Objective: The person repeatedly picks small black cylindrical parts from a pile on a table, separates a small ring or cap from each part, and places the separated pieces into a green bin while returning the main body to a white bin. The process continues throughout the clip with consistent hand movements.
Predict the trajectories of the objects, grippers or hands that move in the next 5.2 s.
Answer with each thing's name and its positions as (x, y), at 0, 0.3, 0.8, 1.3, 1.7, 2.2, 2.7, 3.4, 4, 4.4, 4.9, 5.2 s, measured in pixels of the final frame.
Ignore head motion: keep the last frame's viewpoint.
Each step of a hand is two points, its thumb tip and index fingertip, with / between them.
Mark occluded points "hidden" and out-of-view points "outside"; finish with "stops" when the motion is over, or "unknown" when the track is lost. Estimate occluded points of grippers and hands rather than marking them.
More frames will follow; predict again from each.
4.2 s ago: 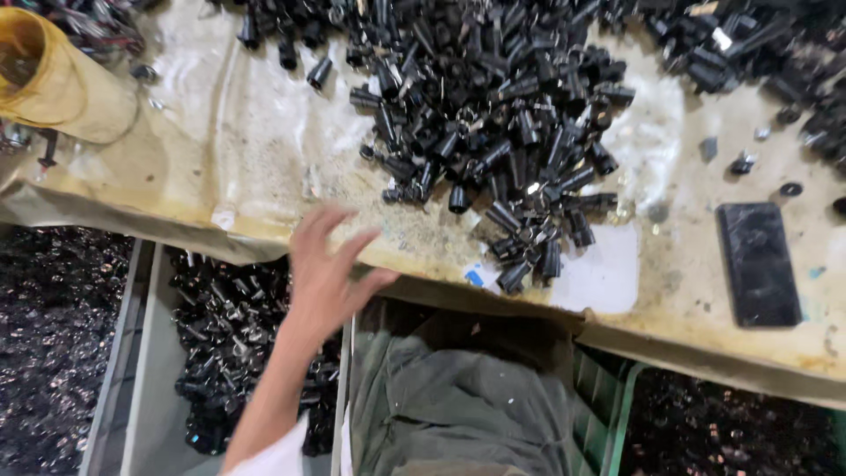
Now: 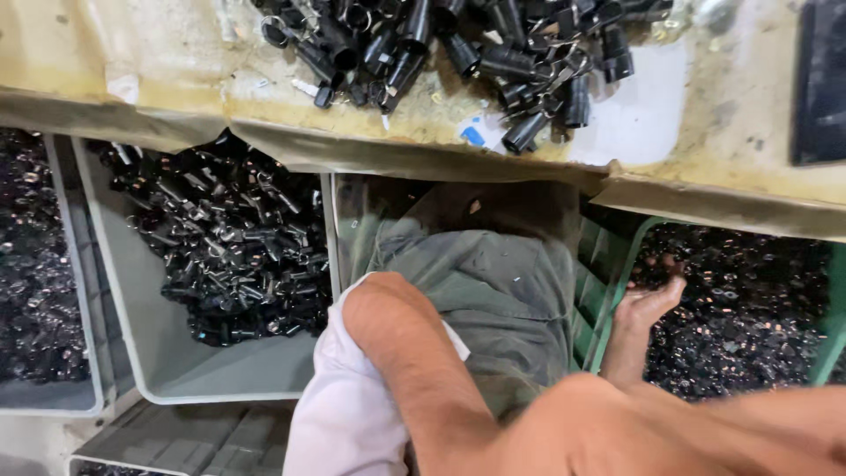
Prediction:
handful of small black caps: (653, 274) (651, 280) (486, 268) (518, 275) (529, 253) (526, 275) (521, 280) (525, 280) (531, 280) (503, 250) (512, 266) (537, 279)
black lock barrel with keys: hidden hidden hidden (438, 91) (482, 261) (479, 277) hidden hidden hidden hidden hidden hidden
black lock barrel with keys: hidden hidden hidden hidden hidden hidden hidden (428, 256) (488, 273) (408, 244) hidden hidden
black lock barrel with keys: hidden hidden hidden hidden (408, 71) (408, 71) (408, 71) (408, 71) (408, 71) (408, 71) (420, 52) (423, 202)
right hand: (694, 259)/(677, 243) (681, 268)/(673, 251) (505, 263)/(472, 241) (522, 273)/(512, 259) (504, 256)/(516, 249) (498, 275)/(497, 269) (524, 281)/(506, 265) (514, 288)/(513, 269) (511, 278)/(515, 266) (511, 244)/(498, 232) (521, 257)/(506, 242) (537, 274)/(526, 251)

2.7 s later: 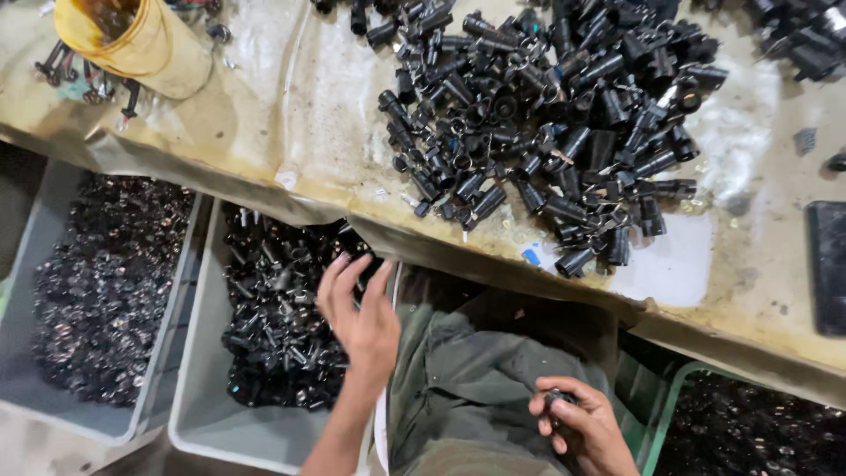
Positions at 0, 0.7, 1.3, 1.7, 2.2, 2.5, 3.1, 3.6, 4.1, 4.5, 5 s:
handful of small black caps: (558, 402) (562, 402) (570, 400) (542, 367) (550, 385) (574, 404) (571, 397) (555, 390) (553, 385) hidden hidden
black lock barrel with keys: hidden (481, 354) (529, 385) (458, 342) hidden hidden hidden hidden hidden hidden hidden
black lock barrel with keys: (486, 205) (486, 205) (486, 205) (486, 205) (500, 196) (488, 307) (523, 387) (503, 389) hidden hidden hidden
left hand: (370, 282)/(382, 259) (471, 345)/(484, 317) (526, 405)/(539, 348) (467, 356)/(466, 334) (510, 225)/(499, 192) (508, 318)/(505, 287) (527, 402)/(534, 347) (504, 400)/(522, 359) (432, 247)/(414, 237) (443, 189)/(423, 171) (423, 181)/(408, 160)
right hand: (561, 403)/(544, 384) (551, 408)/(551, 389) (550, 395)/(555, 383) (551, 363)/(539, 349) (560, 378)/(546, 361) (575, 398)/(565, 373) (543, 393)/(545, 379) (530, 383)/(525, 384) (546, 384)/(531, 371) (561, 395)/(549, 384) outside

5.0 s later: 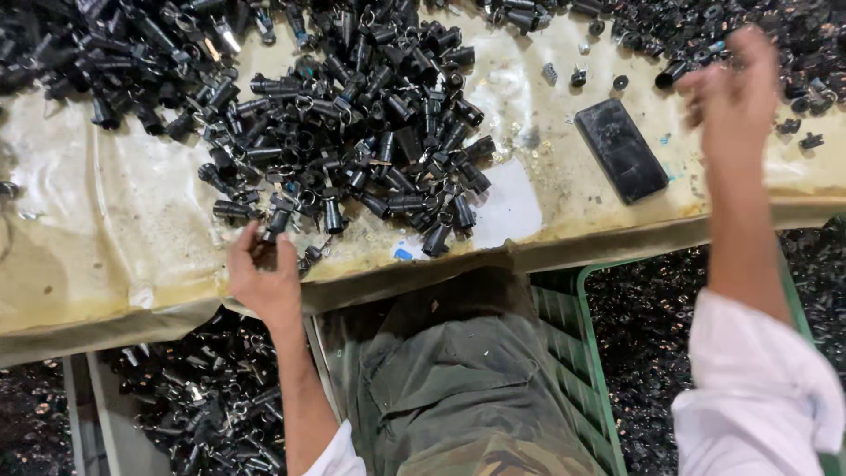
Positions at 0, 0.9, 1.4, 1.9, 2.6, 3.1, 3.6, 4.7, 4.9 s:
black lock barrel with keys: (275, 222) (435, 365) (443, 375) hidden hidden hidden hidden hidden hidden
small black cap: hidden (484, 346) (469, 363) hidden hidden hidden hidden hidden hidden
handful of small black caps: hidden hidden hidden hidden hidden hidden (599, 295) (503, 332) (501, 348)
black lock barrel with keys: hidden hidden hidden hidden hidden hidden hidden (340, 140) (381, 350)
left hand: (281, 237)/(257, 226) (466, 384)/(453, 333) (462, 392)/(445, 339) (283, 388)/(260, 384) (316, 277)/(298, 261) (325, 231)/(318, 216) (517, 43)/outside (396, 153)/(333, 124) (405, 351)/(375, 302)
right hand: (707, 75)/(710, 62) (485, 354)/(482, 341) (473, 371)/(469, 361) (572, 301)/(568, 293) (564, 329)/(566, 335) (572, 298)/(566, 297) (603, 252)/(582, 245) (518, 331)/(503, 323) (500, 349)/(493, 345)

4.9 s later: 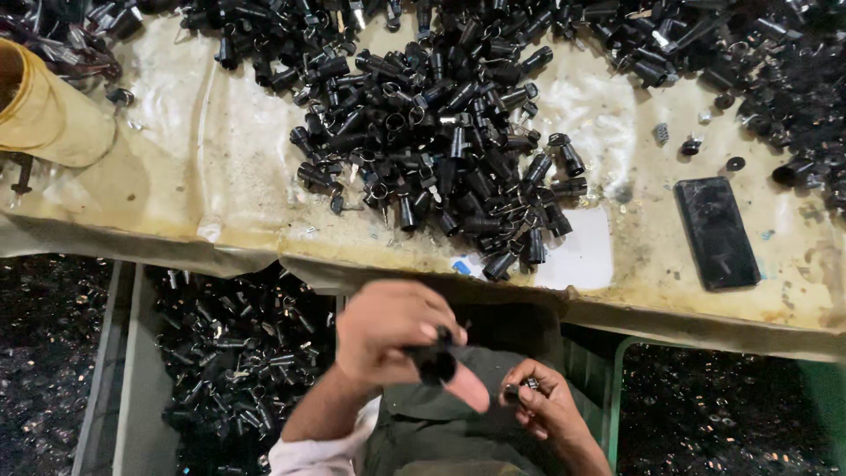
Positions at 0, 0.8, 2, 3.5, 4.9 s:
handful of small black caps: (524, 390) (519, 380) (524, 405) (492, 376) (522, 379)
black lock barrel with keys: (435, 361) (475, 385) hidden hidden hidden
black lock barrel with keys: (406, 212) (406, 212) (395, 217) (435, 379) hidden
left hand: (456, 370)/(444, 313) (478, 400)/(476, 340) (410, 220)/(385, 215) (443, 375)/(437, 367) (473, 358)/(463, 317)
right hand: (523, 391)/(515, 385) (495, 384)/(491, 369) (524, 384)/(502, 369) (491, 371)/(478, 361) (504, 381)/(506, 372)

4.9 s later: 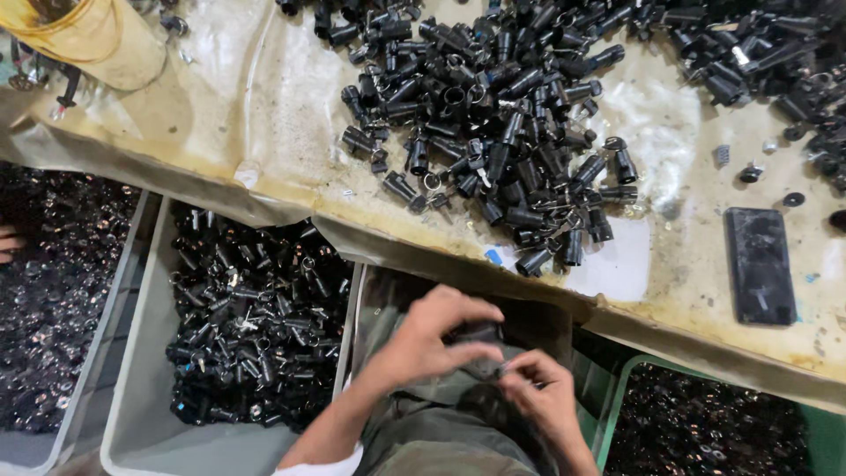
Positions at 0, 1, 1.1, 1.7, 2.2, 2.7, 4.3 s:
handful of small black caps: (526, 378) (543, 388) (526, 377) (530, 370) (523, 384) hidden hidden
black lock barrel with keys: (478, 336) (497, 386) (483, 370) hidden hidden hidden hidden
black lock barrel with keys: (400, 186) (400, 186) (400, 186) (400, 186) (444, 287) (472, 370) (461, 361)
left hand: (489, 349)/(486, 307) (499, 401)/(507, 356) (481, 382)/(482, 345) (391, 202)/(398, 164) (450, 317)/(448, 283) (483, 398)/(493, 348) (477, 371)/(473, 342)
right hand: (508, 377)/(511, 368) (513, 383)/(511, 376) (514, 364)/(508, 352) (510, 365)/(504, 362) (516, 391)/(515, 368) (643, 305)/(644, 309) (844, 407)/outside

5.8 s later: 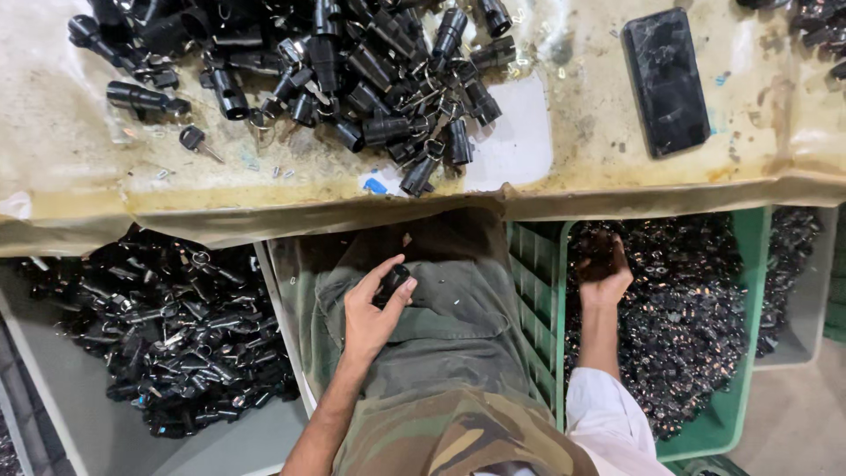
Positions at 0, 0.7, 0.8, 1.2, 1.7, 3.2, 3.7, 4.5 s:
black lock barrel with keys: (391, 282) (392, 282) (393, 282) (394, 281) (391, 286) (414, 312) (405, 312) hidden
handful of small black caps: (598, 254) (626, 259) (625, 254) (566, 271) (485, 287) (459, 295) (454, 302) (454, 308)
black lock barrel with keys: (418, 176) (418, 176) (418, 176) (418, 176) (418, 176) (418, 176) (418, 176) (402, 166)
left hand: (411, 284)/(402, 258) (412, 284)/(403, 258) (412, 285)/(404, 259) (413, 283)/(404, 257) (407, 287)/(397, 259) (419, 331)/(417, 284) (417, 324)/(411, 284) (421, 169)/(388, 160)
right hand: (625, 227)/(617, 217) (659, 228)/(651, 218) (660, 230)/(654, 221) (594, 253)/(572, 233) (502, 262)/(470, 254) (437, 303)/(434, 294) (425, 294)/(423, 289) (449, 299)/(428, 289)

